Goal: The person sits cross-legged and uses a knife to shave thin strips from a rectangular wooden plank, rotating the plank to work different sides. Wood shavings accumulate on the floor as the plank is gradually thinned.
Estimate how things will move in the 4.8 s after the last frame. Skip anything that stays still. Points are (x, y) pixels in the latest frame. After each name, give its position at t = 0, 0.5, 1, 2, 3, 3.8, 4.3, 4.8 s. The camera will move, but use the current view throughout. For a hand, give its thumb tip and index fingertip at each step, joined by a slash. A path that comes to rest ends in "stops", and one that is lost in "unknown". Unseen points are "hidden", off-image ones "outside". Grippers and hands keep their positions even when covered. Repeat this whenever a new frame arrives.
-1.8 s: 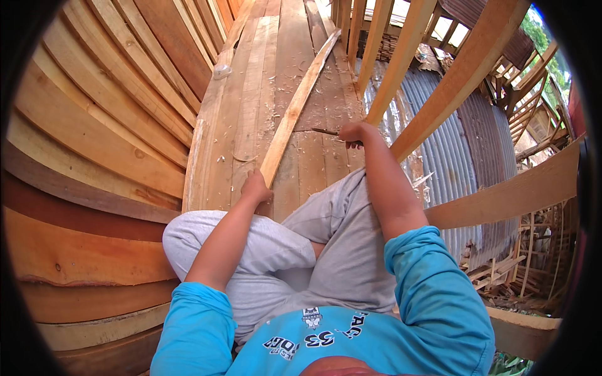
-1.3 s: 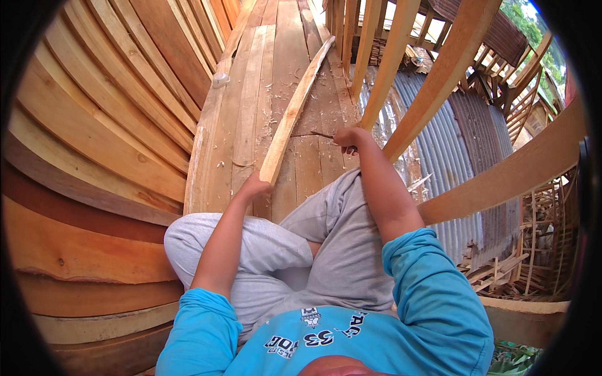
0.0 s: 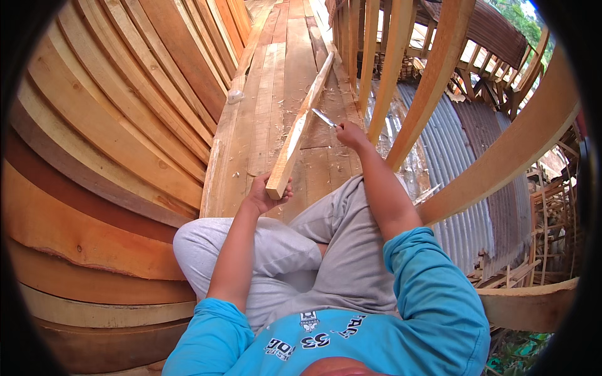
long pale wooden plank: (301, 122) (291, 124) (286, 130) (281, 127) (288, 121) (281, 123) (286, 119) (285, 125)
knife with dark handle: (330, 123) (289, 147) (279, 162) (281, 160) (299, 125) (284, 153) (292, 138) (296, 132)
left hand: (274, 168)/(292, 179) (268, 168)/(282, 175) (267, 169)/(280, 174) (265, 166)/(279, 173) (273, 166)/(284, 169) (265, 167)/(278, 170) (268, 163)/(280, 163) (266, 162)/(285, 165)
right hand: (337, 128)/(339, 129) (301, 149)/(302, 146) (288, 149)/(302, 163) (291, 146)/(304, 160) (310, 125)/(318, 136) (294, 142)/(304, 153) (308, 126)/(315, 137) (306, 126)/(317, 141)

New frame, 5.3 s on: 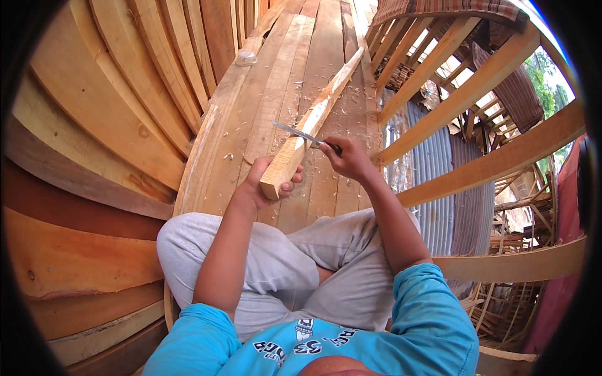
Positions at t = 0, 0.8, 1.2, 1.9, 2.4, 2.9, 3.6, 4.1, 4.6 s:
long pale wooden plank: (312, 120) (310, 124) (313, 118) (310, 123) (310, 126) (305, 122) (305, 127) (311, 127) (304, 129)
knife with dark handle: (309, 138) (299, 146) (300, 136) (296, 137) (312, 117) (285, 143) (285, 139) (318, 118) (290, 138)
left hand: (281, 156)/(300, 168) (278, 162)/(297, 172) (279, 157)/(297, 163) (273, 160)/(300, 162) (279, 159)/(300, 165) (266, 153)/(298, 157) (275, 159)/(299, 166) stops
right hand: (322, 146)/(327, 148) (311, 149)/(320, 155) (312, 140)/(321, 146) (304, 146)/(313, 154) (314, 134)/(323, 145) (296, 151)/(306, 158) (309, 138)/(318, 151) (324, 128)/(331, 140) (315, 136)/(323, 146)

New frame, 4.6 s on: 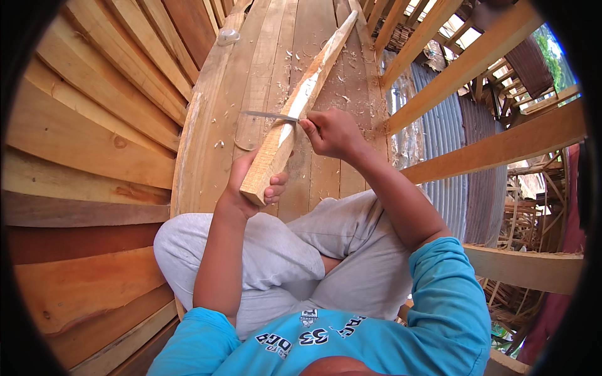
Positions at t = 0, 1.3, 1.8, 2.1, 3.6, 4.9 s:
long pale wooden plank: (295, 107) (304, 100) (303, 100) (321, 101) (314, 101) (309, 98)
knife with dark handle: (283, 117) (303, 124) (303, 104) (341, 87) (333, 91) (315, 113)
left hand: (265, 143)/(291, 152) (273, 145)/(300, 152) (270, 142)/(294, 149) (281, 145)/(302, 154) (274, 148)/(301, 158) (267, 139)/(294, 154)
right hand: (311, 112)/(323, 121) (321, 112)/(329, 117) (319, 115)/(331, 120) (343, 95)/(349, 105) (335, 83)/(351, 108) (332, 134)/(320, 113)

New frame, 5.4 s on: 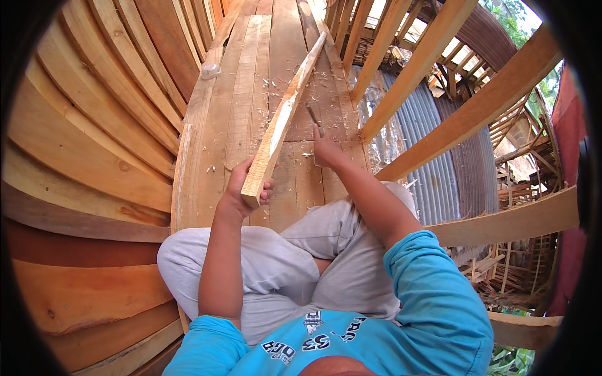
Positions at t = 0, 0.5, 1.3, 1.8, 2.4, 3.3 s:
long pale wooden plank: (283, 118) (291, 115) (283, 116) (290, 117) (281, 118) (300, 116)
knife with dark handle: (317, 123) (341, 137) (284, 158) (314, 145) (331, 150) hidden
right hand: (324, 151)/(322, 125) (339, 158)/(336, 135) (311, 179)/(300, 158) (323, 175)/(317, 157) (329, 167)/(333, 150) (353, 148)/(359, 141)

